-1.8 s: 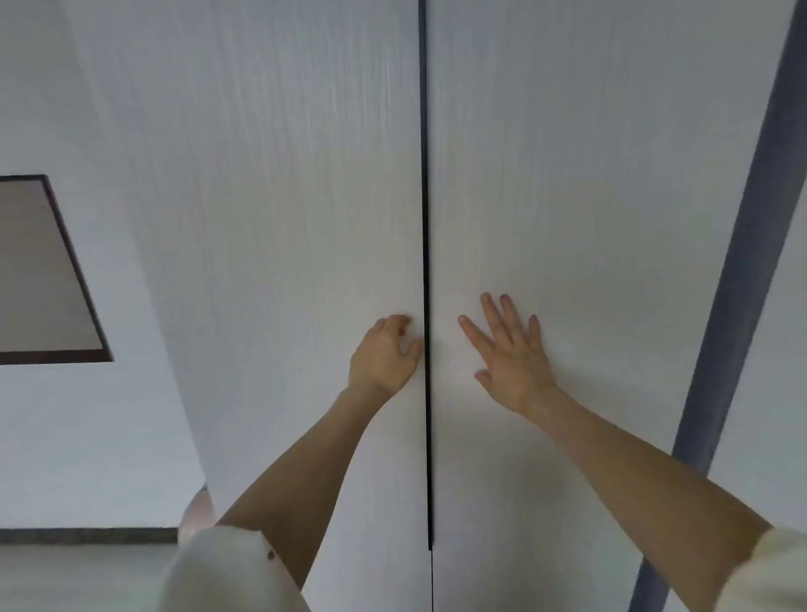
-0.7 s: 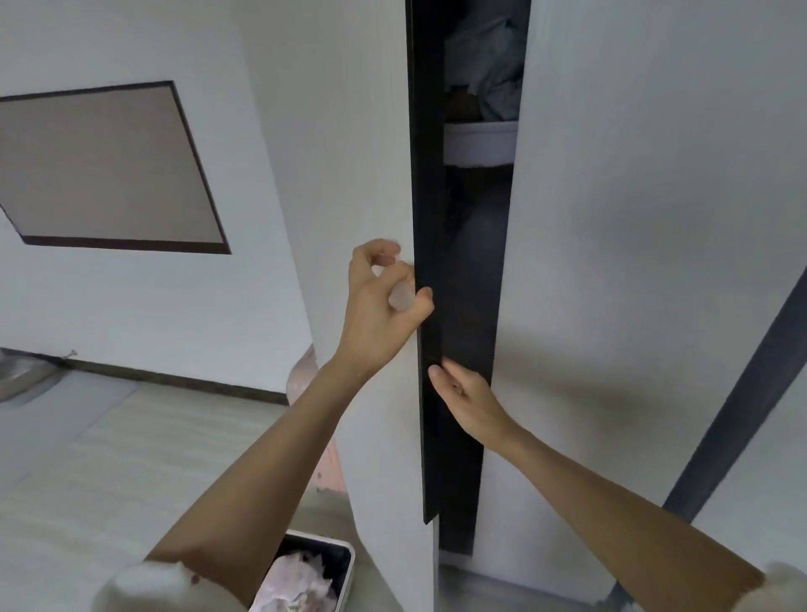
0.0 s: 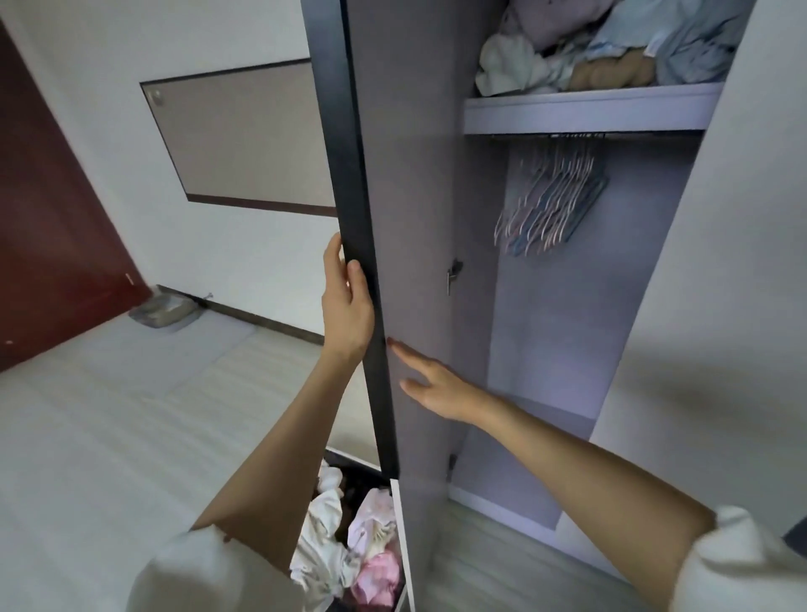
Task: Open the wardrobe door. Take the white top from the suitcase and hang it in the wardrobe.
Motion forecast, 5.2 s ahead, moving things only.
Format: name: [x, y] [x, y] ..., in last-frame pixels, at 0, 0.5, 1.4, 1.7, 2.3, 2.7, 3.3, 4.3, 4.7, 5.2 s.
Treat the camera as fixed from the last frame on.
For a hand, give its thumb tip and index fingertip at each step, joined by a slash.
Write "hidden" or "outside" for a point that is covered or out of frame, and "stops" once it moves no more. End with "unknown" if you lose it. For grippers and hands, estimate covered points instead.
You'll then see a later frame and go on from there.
wardrobe door with black handle strip: [406, 303] [402, 282] [399, 299] stops
plain white wardrobe door: [719, 328] [719, 328] outside outside outside outside outside outside stops
left hand: [355, 259]/[345, 228] [468, 319]/[470, 274] [708, 228]/[683, 201] [740, 266]/[745, 240] outside unknown
right hand: [398, 377]/[389, 334] [528, 355]/[512, 338] [743, 315]/[737, 275] [761, 341]/[778, 300] outside outside outside [415, 588]/[405, 580] [301, 587]/[296, 583] [306, 599]/[299, 599]

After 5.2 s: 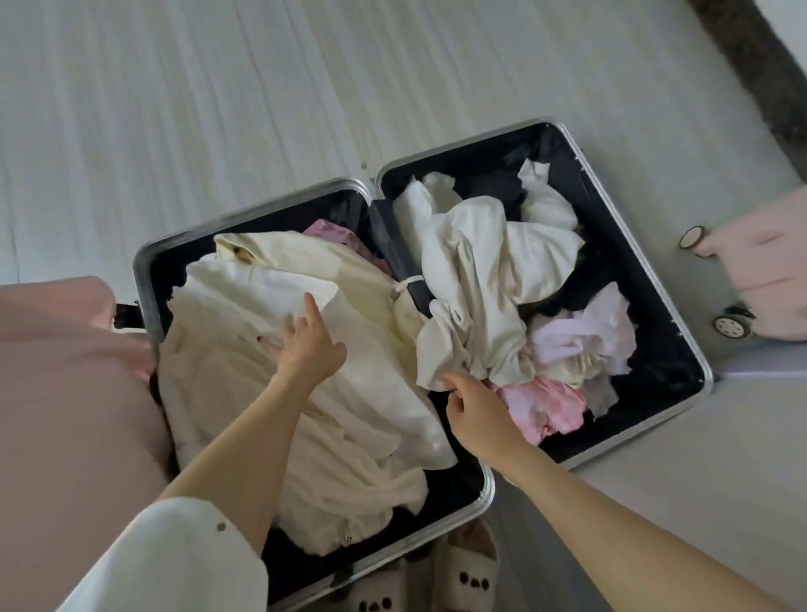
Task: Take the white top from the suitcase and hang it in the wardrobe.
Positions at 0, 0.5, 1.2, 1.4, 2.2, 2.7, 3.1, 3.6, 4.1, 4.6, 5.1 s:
white pleated top: [290, 366] [296, 505] hidden hidden hidden hidden hidden hidden hidden hidden hidden
left hand: [331, 342]/[308, 301] [258, 336]/[185, 406] unknown
right hand: [452, 391]/[436, 371] [495, 431]/[457, 371] unknown

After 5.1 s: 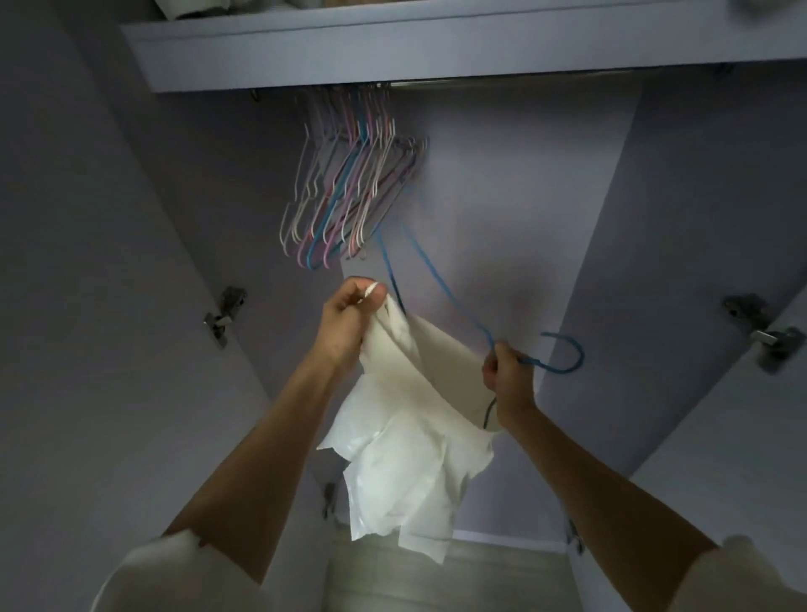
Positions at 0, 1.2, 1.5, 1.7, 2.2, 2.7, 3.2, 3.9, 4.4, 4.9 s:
white pleated top: [410, 429] [480, 442] [519, 432] [537, 442] [511, 443] [473, 449] [490, 430] [460, 406] [536, 394] [619, 376]
blue wire hanger: [460, 331] [474, 352] [490, 335] [500, 320] [520, 334] [493, 364] [504, 329] [472, 312] [533, 271] [633, 195]
left hand: [381, 293]/[379, 299] [419, 341]/[406, 309] [400, 298]/[365, 266] [412, 358]/[392, 343] [397, 386]/[399, 395] [441, 321]/[425, 320] [402, 314]/[408, 313] [366, 324]/[371, 315] [456, 297]/[434, 258] [544, 193]/[541, 132]
right hand: [493, 347]/[501, 364] [495, 324]/[478, 322] [526, 299]/[506, 297] [539, 288]/[519, 284] [571, 307]/[559, 304] [520, 326]/[516, 345] [543, 298]/[536, 308] [582, 347]/[576, 350] [614, 326]/[609, 340] [689, 253]/[681, 266]

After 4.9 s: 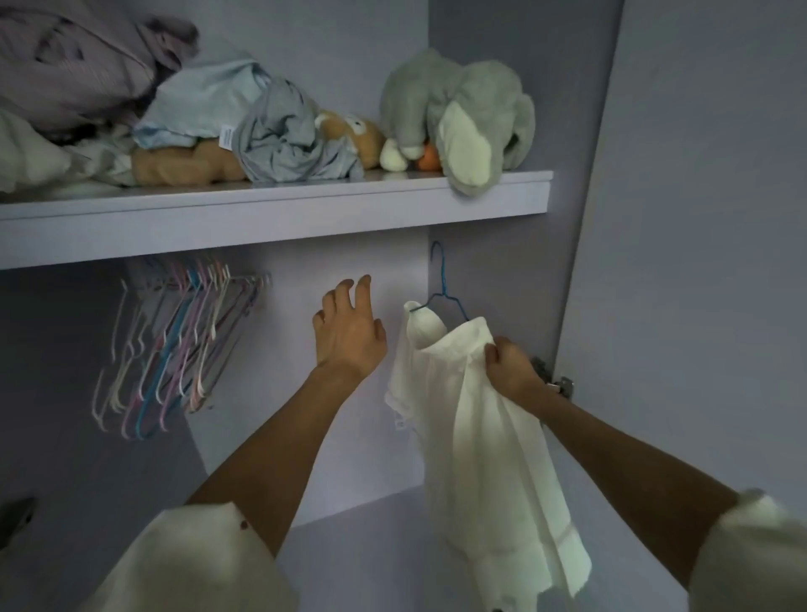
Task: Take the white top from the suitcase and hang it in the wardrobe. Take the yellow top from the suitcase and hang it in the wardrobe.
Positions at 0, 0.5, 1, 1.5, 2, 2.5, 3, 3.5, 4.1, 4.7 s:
white pleated top: [479, 448] [475, 377] [466, 366] [462, 358] stops
blue wire hanger: [441, 303] [462, 256] stops
left hand: [376, 316]/[361, 270] [391, 264]/[387, 207] [388, 253]/[388, 201] [389, 304]/[383, 253] outside unknown
right hand: [488, 341]/[487, 349] [491, 290]/[488, 303] [483, 292]/[483, 297] [471, 342]/[466, 314] outside outside outside outside outside unknown

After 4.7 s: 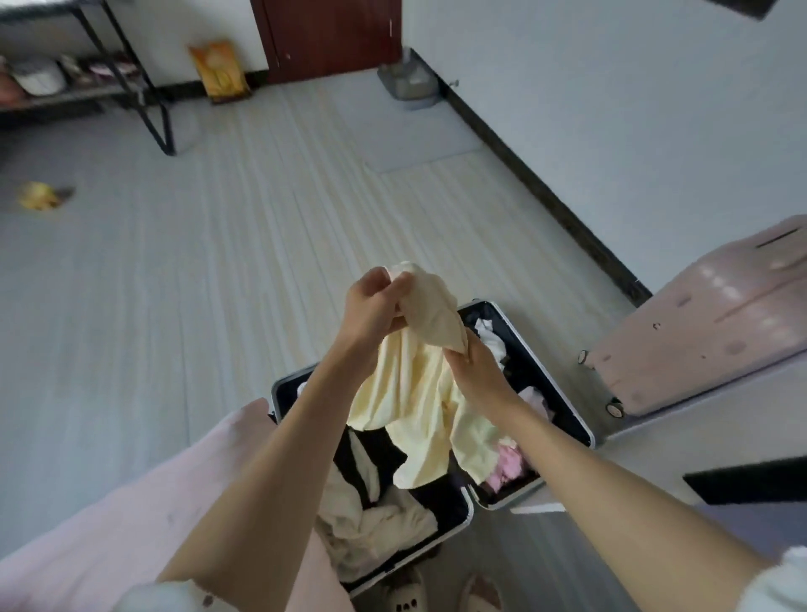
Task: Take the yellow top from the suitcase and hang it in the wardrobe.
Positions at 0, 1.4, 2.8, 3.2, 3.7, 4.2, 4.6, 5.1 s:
yellow top with black bows: [422, 385] outside outside outside outside outside outside outside
left hand: [410, 278]/[399, 295] outside unknown

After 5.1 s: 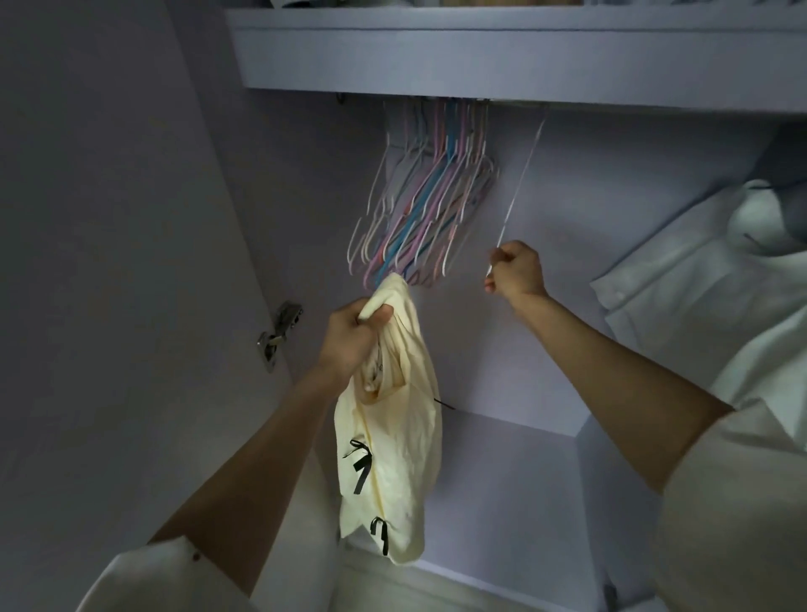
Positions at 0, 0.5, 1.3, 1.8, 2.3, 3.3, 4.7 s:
yellow top with black bows: [391, 423] [422, 528] outside [504, 565] [477, 544] [498, 579] [524, 571]
white wire hanger: [520, 189] [538, 320] [668, 365] [588, 432] [587, 428] [572, 472] [540, 443]
left hand: [390, 305]/[391, 310] [455, 384]/[453, 365] [602, 470]/[620, 481] [562, 412]/[568, 383] [386, 352]/[385, 343] [461, 419]/[472, 383] [452, 398]/[449, 407]
right hand: [500, 258]/[493, 262] [540, 477]/[531, 486] [713, 393]/[680, 402] [608, 433]/[608, 467] [662, 410]/[632, 438] [595, 418]/[588, 450] [680, 464]/[684, 473]

